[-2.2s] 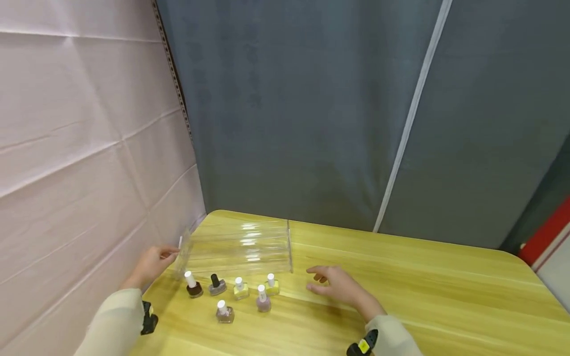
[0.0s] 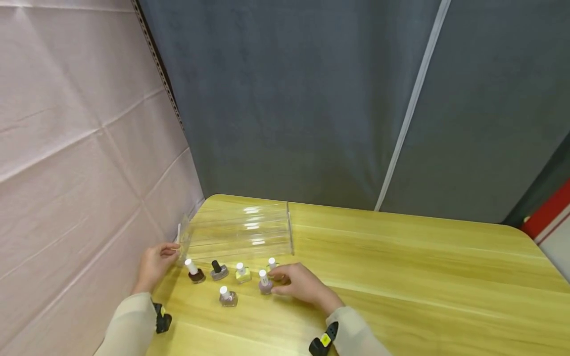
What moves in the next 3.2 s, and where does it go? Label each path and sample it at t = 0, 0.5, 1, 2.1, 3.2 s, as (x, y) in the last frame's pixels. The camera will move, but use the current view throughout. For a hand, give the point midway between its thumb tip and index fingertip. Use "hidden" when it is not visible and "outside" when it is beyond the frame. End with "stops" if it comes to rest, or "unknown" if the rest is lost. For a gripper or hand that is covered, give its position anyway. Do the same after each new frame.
lilac nail polish bottle with white cap: (265, 284) (265, 284) (265, 283) (259, 274) (248, 249)
right hand: (268, 286) (265, 289) (264, 289) (259, 282) (249, 256)

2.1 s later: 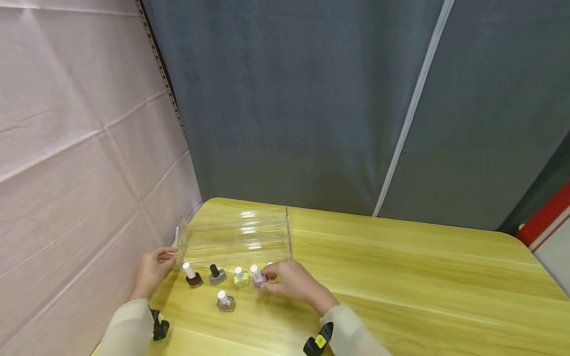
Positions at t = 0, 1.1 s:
lilac nail polish bottle with white cap: (257, 278) (247, 253)
right hand: (258, 286) (248, 260)

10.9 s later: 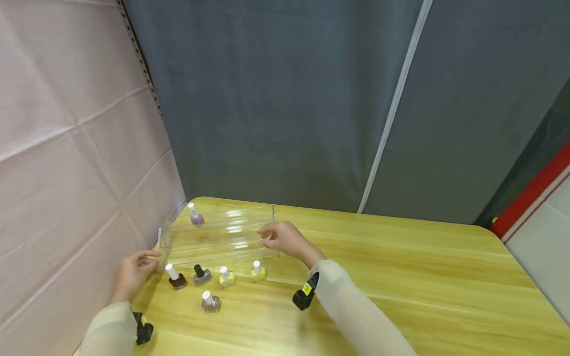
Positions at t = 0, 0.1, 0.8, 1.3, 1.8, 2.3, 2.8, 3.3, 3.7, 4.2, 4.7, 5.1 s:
yellow nail polish bottle with white cap: (258, 273) (258, 273) (258, 273) (258, 273) (258, 273) (257, 272) (257, 272) (256, 270) (254, 266) (253, 256) (251, 251) (250, 246)
right hand: (257, 240) (258, 243) (265, 257) (264, 269) (261, 274) (259, 274) (258, 274) (258, 272) (255, 267) (253, 257) (253, 251) (252, 248)

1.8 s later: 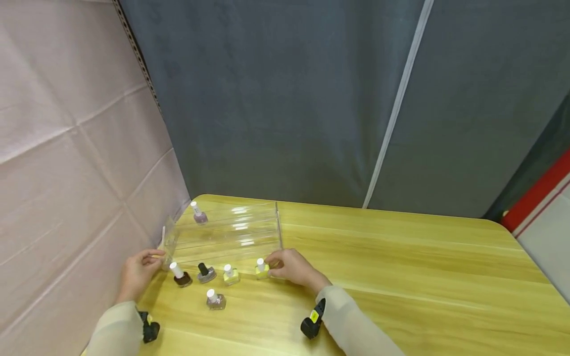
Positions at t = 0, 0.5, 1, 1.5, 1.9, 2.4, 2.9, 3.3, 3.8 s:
yellow nail polish bottle with white cap: (262, 270) (261, 270) (260, 271) (259, 269) (257, 264) (256, 255) (254, 249) (253, 245) (251, 240)
right hand: (265, 272) (263, 272) (262, 272) (261, 270) (259, 265) (257, 256) (256, 249) (255, 246) (253, 241)

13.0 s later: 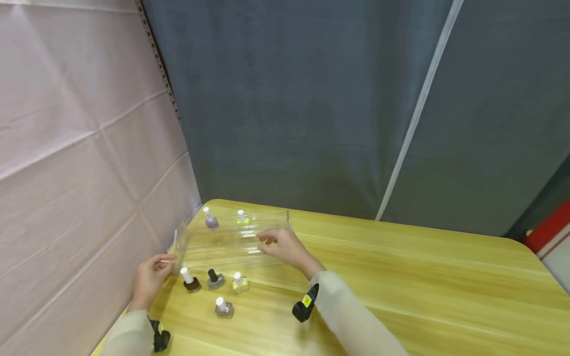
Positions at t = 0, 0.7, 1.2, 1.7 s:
right hand: (256, 245) (257, 263) (256, 277) (249, 284)

